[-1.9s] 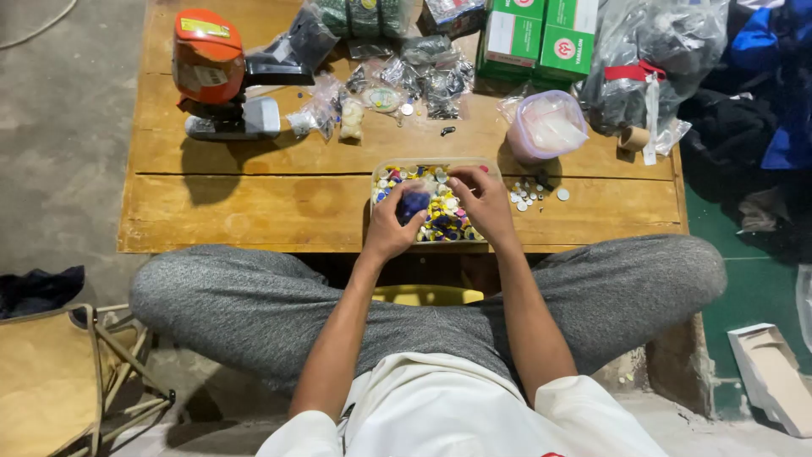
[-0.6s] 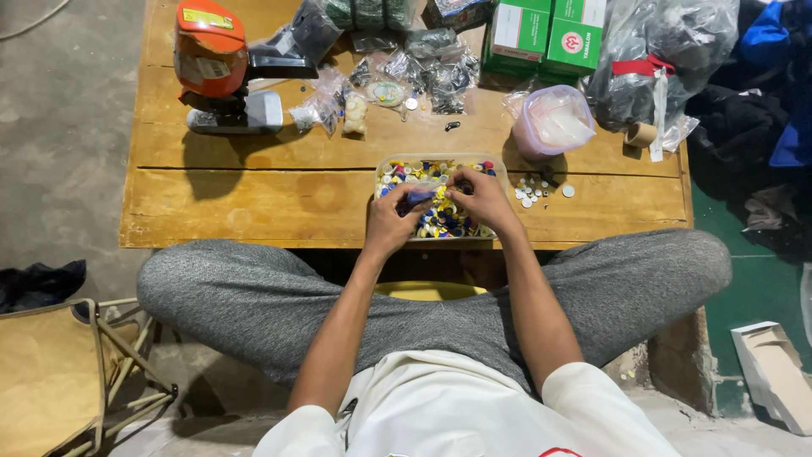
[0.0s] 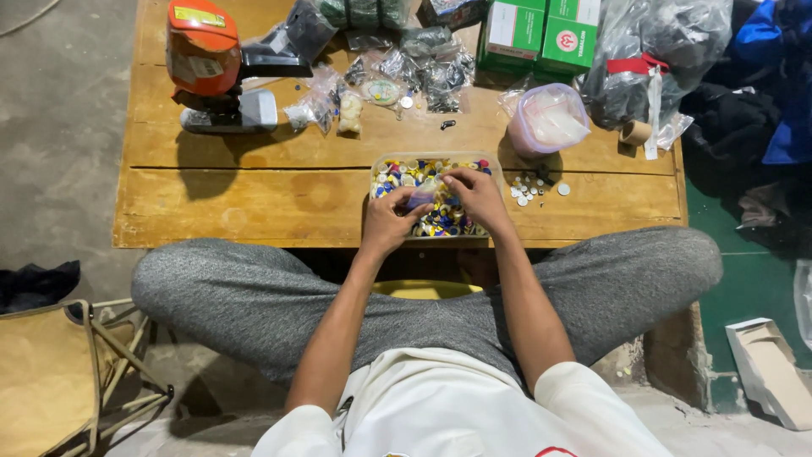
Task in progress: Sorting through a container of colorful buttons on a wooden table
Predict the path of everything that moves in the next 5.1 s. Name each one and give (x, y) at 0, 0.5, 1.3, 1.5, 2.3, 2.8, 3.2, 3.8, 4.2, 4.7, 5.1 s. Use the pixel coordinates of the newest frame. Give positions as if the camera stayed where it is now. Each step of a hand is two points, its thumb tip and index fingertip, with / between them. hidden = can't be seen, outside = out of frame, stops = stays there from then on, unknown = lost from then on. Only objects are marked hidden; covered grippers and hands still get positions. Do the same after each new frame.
left hand: (433, 208)/(424, 193) (430, 204)/(422, 191) (431, 203)/(414, 178) (433, 202)/(416, 182) stops

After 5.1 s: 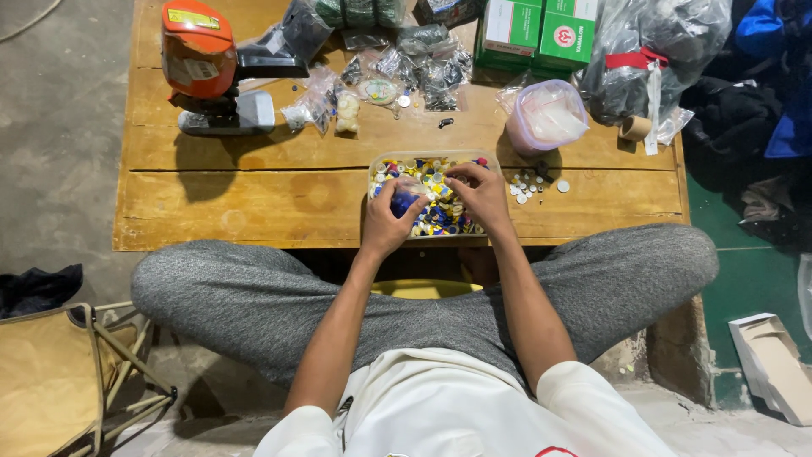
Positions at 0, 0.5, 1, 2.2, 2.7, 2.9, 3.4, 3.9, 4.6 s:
left hand: (431, 199)/(414, 184) (431, 199)/(414, 182) (431, 198)/(414, 183) (436, 216)/(429, 191) (424, 205)/(418, 184) (431, 204)/(423, 190) (432, 200)/(419, 186) (434, 207)/(427, 193) (425, 200)/(420, 194)
right hand: (444, 183)/(443, 171) (445, 181)/(445, 166) (446, 185)/(442, 171) (430, 195)/(428, 190) (465, 184)/(455, 163) (463, 186)/(458, 158) (456, 178)/(453, 165) (436, 184)/(437, 170) (440, 199)/(440, 181)

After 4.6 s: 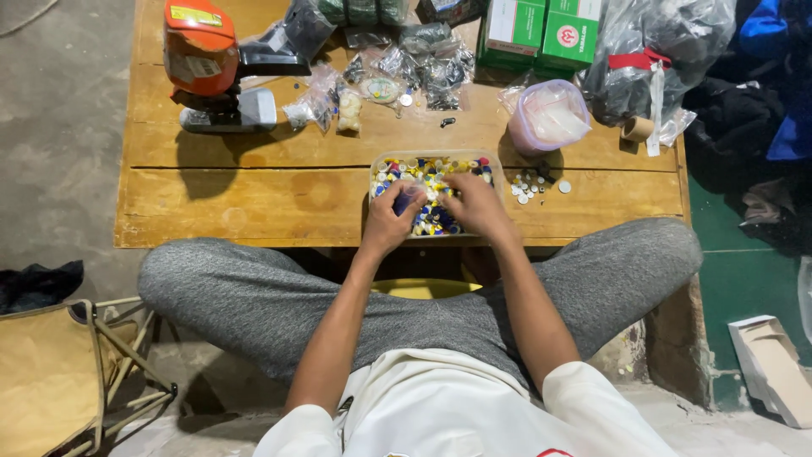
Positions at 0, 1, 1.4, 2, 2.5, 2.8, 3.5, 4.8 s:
right hand: (442, 198)/(442, 180) (442, 193)/(440, 176) (445, 185)/(440, 173) (451, 189)/(446, 168) (450, 185)/(445, 172) (445, 193)/(442, 169) (446, 188)/(440, 175) (451, 178)/(444, 176)

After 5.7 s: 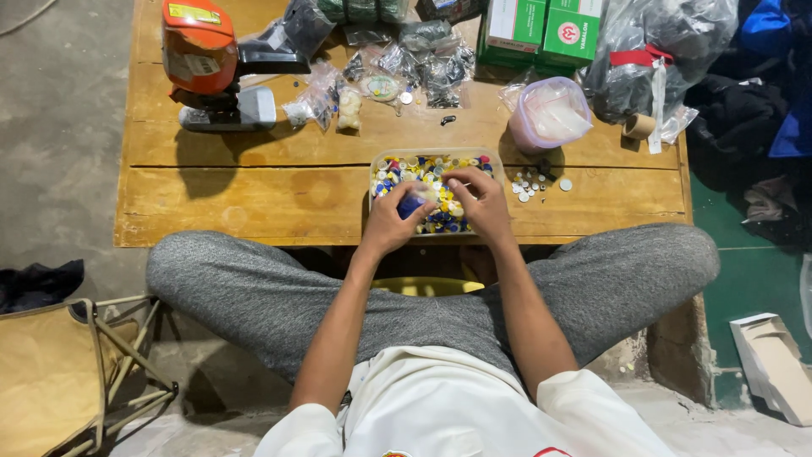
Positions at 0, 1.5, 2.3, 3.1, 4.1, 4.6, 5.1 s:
left hand: (436, 207)/(426, 189) (426, 201)/(417, 188) (424, 198)/(421, 180) (424, 200)/(418, 181) (421, 197)/(413, 180) (426, 199)/(413, 182) (422, 191)/(415, 192)

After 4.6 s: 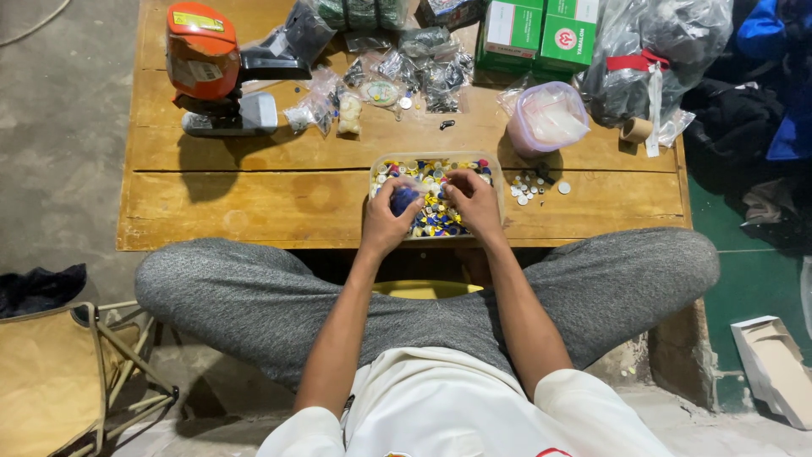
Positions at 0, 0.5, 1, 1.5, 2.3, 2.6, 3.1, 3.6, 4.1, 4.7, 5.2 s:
left hand: (426, 201)/(412, 185) (421, 194)/(414, 195) (416, 192)/(414, 186) (414, 189)/(414, 183) (417, 191)/(414, 184) (429, 200)/(424, 190) (427, 200)/(421, 189) (417, 199)/(400, 165) (419, 198)/(406, 173) (429, 205)/(410, 183) (428, 201)/(417, 183)
right hand: (446, 190)/(445, 174) (448, 187)/(446, 174) (462, 175)/(453, 169) (468, 181)/(458, 170) (442, 191)/(442, 184) (435, 185)/(435, 177) (440, 178)/(432, 172) (424, 220)/(421, 198) (435, 194)/(429, 180) stops

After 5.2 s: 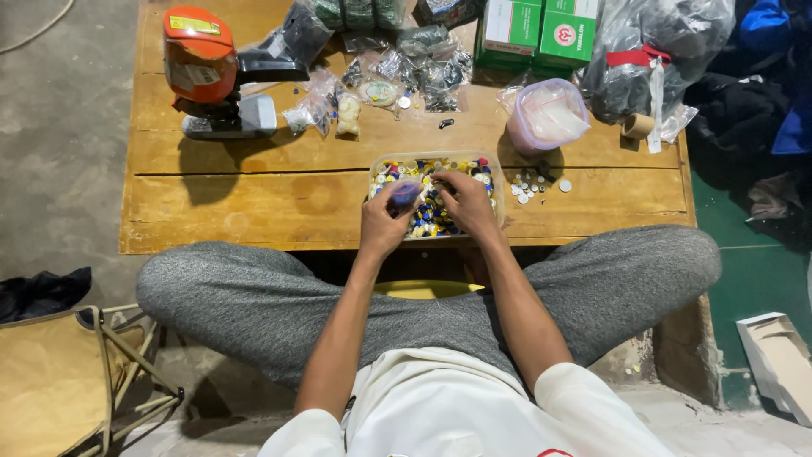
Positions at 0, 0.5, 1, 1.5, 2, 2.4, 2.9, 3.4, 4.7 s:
right hand: (439, 188)/(430, 175) (444, 187)/(437, 170) (430, 205)/(425, 180) (443, 179)/(440, 167) (442, 185)/(444, 168) (440, 188)/(445, 168) (446, 178)/(451, 164) (450, 166)/(445, 175) (441, 183)/(436, 174)

